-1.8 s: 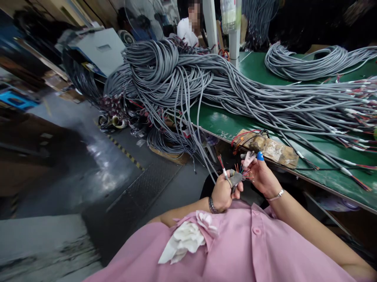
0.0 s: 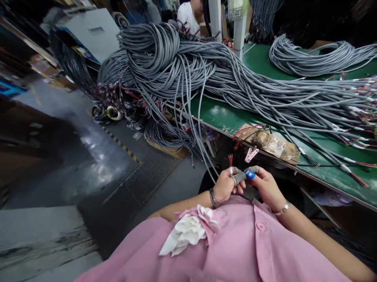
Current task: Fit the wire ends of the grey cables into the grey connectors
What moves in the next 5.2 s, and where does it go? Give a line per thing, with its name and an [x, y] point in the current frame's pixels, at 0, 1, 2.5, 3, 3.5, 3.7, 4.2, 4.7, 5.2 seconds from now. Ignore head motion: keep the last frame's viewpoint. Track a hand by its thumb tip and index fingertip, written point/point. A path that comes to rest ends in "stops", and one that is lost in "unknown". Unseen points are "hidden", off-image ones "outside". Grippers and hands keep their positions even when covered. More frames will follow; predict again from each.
left hand: [245, 174]/[243, 182] [240, 174]/[239, 181] [242, 164]/[246, 173] [247, 172]/[244, 177] [249, 175]/[243, 181] [249, 176]/[243, 182] [246, 175]/[242, 182] [240, 170]/[238, 175] [246, 168]/[243, 173]
right hand: [250, 174]/[249, 174] [239, 169]/[239, 172] [258, 148]/[249, 153] [260, 151]/[250, 157] [248, 170]/[249, 171] [247, 171]/[248, 173] [245, 171]/[247, 172] [261, 153]/[254, 159] [258, 149]/[249, 157]

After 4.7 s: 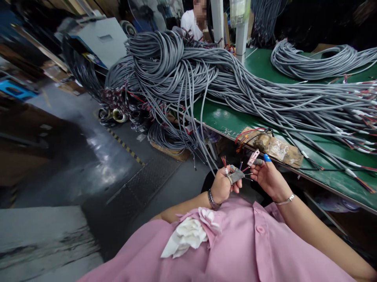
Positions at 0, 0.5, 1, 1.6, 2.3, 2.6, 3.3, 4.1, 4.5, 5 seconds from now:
left hand: [242, 173]/[240, 178] [248, 171]/[245, 176] [247, 173]/[244, 178] [246, 170]/[244, 175] [246, 170]/[244, 175] [246, 172]/[244, 177] [253, 184]/[248, 189] [245, 167]/[244, 174] [247, 168]/[245, 172] [248, 177]/[245, 184]
right hand: [263, 156]/[256, 162] [260, 152]/[252, 160] [264, 152]/[254, 159] [262, 155]/[255, 160] [262, 150]/[251, 156] [267, 152]/[252, 159] [247, 175]/[248, 178] [259, 154]/[254, 161] [262, 151]/[253, 157] [252, 171]/[251, 174]

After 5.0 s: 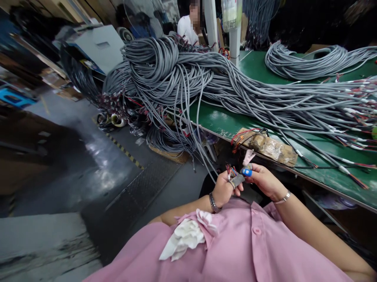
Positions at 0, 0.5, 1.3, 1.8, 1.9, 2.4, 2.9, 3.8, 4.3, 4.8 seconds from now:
left hand: [243, 177]/[241, 184] [242, 176]/[239, 184] [238, 172]/[238, 179] [246, 170]/[244, 177] [246, 170]/[244, 178] [240, 172]/[239, 178] [240, 167]/[239, 172] [242, 178]/[240, 182] [237, 172]/[236, 178] [245, 188]/[241, 193]
right hand: [247, 171]/[246, 174] [247, 177]/[247, 178] [256, 160]/[251, 166] [258, 151]/[248, 160] [258, 150]/[248, 159] [259, 153]/[247, 161] [255, 153]/[246, 160] [246, 170]/[246, 173] [246, 181]/[244, 174] [240, 175]/[244, 181]

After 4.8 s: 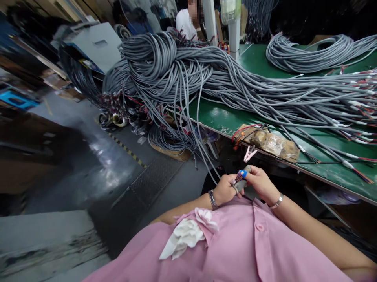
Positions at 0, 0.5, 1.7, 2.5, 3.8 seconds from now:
left hand: [247, 184]/[243, 189] [239, 174]/[240, 182] [241, 177]/[243, 190] [239, 175]/[240, 184] [235, 173]/[240, 181]

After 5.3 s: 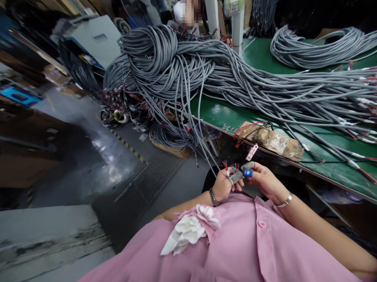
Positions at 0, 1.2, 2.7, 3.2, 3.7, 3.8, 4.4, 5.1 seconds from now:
left hand: [242, 173]/[241, 180] [239, 168]/[239, 172] [247, 164]/[246, 169] [249, 164]/[247, 170] [247, 166]/[245, 172] [245, 168]/[244, 174] [246, 163]/[246, 169] [245, 164]/[245, 169]
right hand: [245, 172]/[246, 171] [260, 153]/[248, 159] [257, 149]/[253, 156] [263, 145]/[250, 152] unknown

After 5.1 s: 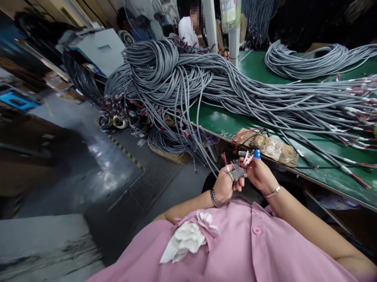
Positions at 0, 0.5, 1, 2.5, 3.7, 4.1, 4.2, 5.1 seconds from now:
grey cables with coloured wire ends: [209, 162] [208, 162] [206, 162] [201, 170] [198, 173] [202, 172] [206, 174] [211, 172]
left hand: [242, 170]/[242, 176] [240, 171]/[240, 177] [240, 170]/[239, 175] [241, 177]/[246, 173] [250, 196]/[250, 189] unknown
right hand: [257, 151]/[244, 158] [261, 152]/[247, 159] [256, 155]/[247, 160] [265, 183]/[263, 176] unknown

